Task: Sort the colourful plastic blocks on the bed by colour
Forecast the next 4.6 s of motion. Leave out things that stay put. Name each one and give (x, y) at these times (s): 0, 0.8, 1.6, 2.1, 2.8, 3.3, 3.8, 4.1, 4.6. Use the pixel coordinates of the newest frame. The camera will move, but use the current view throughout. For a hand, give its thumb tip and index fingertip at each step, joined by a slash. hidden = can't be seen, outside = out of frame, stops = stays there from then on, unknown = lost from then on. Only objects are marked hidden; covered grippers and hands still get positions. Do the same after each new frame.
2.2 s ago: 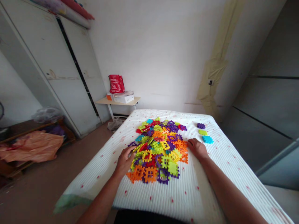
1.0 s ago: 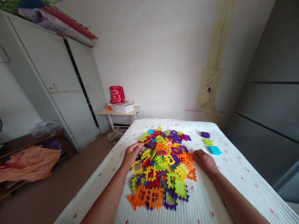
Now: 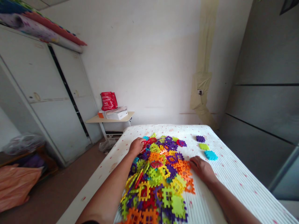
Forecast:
solid red square block: (143, 144) (181, 163) (219, 170) (217, 166) (215, 165) (217, 168) stops
left hand: (144, 143)/(147, 142) (175, 167)/(180, 167) (125, 160)/(127, 160) (126, 164)/(124, 162) (123, 165)/(125, 163) (132, 172)/(133, 174) (137, 182)/(141, 174) (137, 176)/(140, 172) (131, 169)/(130, 162)
right hand: (191, 162)/(190, 165) (193, 160)/(190, 162) (225, 171)/(223, 167) (215, 168)/(220, 166) (212, 166)/(219, 166) (198, 166)/(198, 166) (193, 168)/(195, 173) stops

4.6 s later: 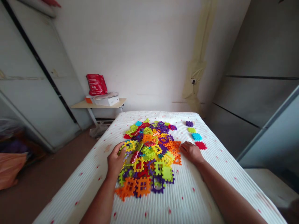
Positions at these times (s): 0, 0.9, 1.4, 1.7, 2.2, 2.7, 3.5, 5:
left hand: (125, 148)/(124, 143) (116, 146)/(118, 142) (116, 147)/(120, 140) (123, 148)/(128, 143) (137, 150)/(141, 146) (156, 153)/(156, 141) (148, 142)/(151, 145) (143, 148)/(143, 137)

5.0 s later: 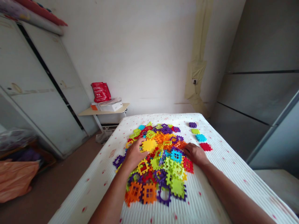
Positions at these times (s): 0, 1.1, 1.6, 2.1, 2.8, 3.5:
solid yellow square block: (149, 146) (154, 151) (201, 150) (212, 156) stops
left hand: (147, 151)/(146, 141) (151, 155)/(152, 146) (144, 151)/(139, 140) (138, 150)/(136, 141) unknown
right hand: (183, 149)/(186, 152) (153, 157)/(155, 147) (198, 154)/(200, 147) (210, 158)/(213, 157) (210, 155)/(213, 151) (181, 153)/(178, 149)

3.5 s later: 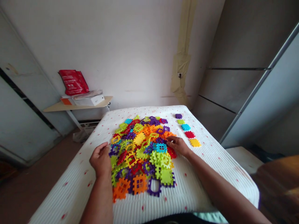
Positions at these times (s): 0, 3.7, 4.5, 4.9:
right hand: (168, 142)/(166, 139) (167, 130)/(166, 128) (172, 136)/(171, 138) (172, 137)/(171, 138)

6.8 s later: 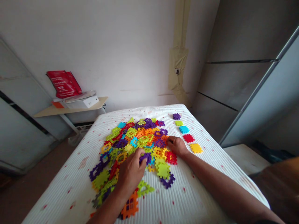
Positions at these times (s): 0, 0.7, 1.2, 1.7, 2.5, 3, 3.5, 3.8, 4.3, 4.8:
solid purple square block: (146, 157) (131, 147) (125, 140) (131, 143) (171, 113) (177, 114) stops
left hand: (143, 158)/(145, 155) (129, 143)/(129, 139) (122, 142)/(119, 139) (126, 143)/(125, 142) unknown
right hand: (169, 142)/(166, 143) (169, 142)/(167, 144) (167, 140)/(165, 140) (131, 152)/(130, 138) (168, 117)/(171, 114) (176, 115)/(179, 113) (175, 117)/(178, 115) (171, 117)/(172, 115) (168, 127)/(167, 128) (167, 127)/(166, 128)

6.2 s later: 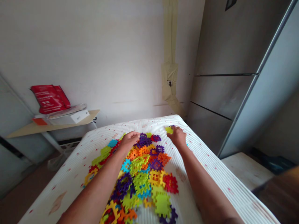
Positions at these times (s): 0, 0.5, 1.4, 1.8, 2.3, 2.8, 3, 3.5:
solid lime green square block: (169, 130) (175, 135) (174, 136) (174, 135) (176, 136) (178, 136) stops
solid lime green square block: (149, 135) (149, 135) (149, 135) (149, 134) (143, 132) (144, 136) (146, 137) (161, 130)
left hand: (141, 136)/(140, 136) (135, 144)/(136, 144) (146, 135)/(149, 133) (150, 140)/(150, 134) (145, 133)/(143, 135) (142, 136)/(141, 134) (143, 136)/(142, 137) (148, 135)/(147, 134)
right hand: (168, 134)/(171, 129) (175, 138)/(177, 135) (175, 138)/(177, 136) (175, 138)/(177, 136) (171, 132)/(172, 129) (149, 139)/(150, 133) (147, 142)/(149, 134) (162, 135)/(164, 131)

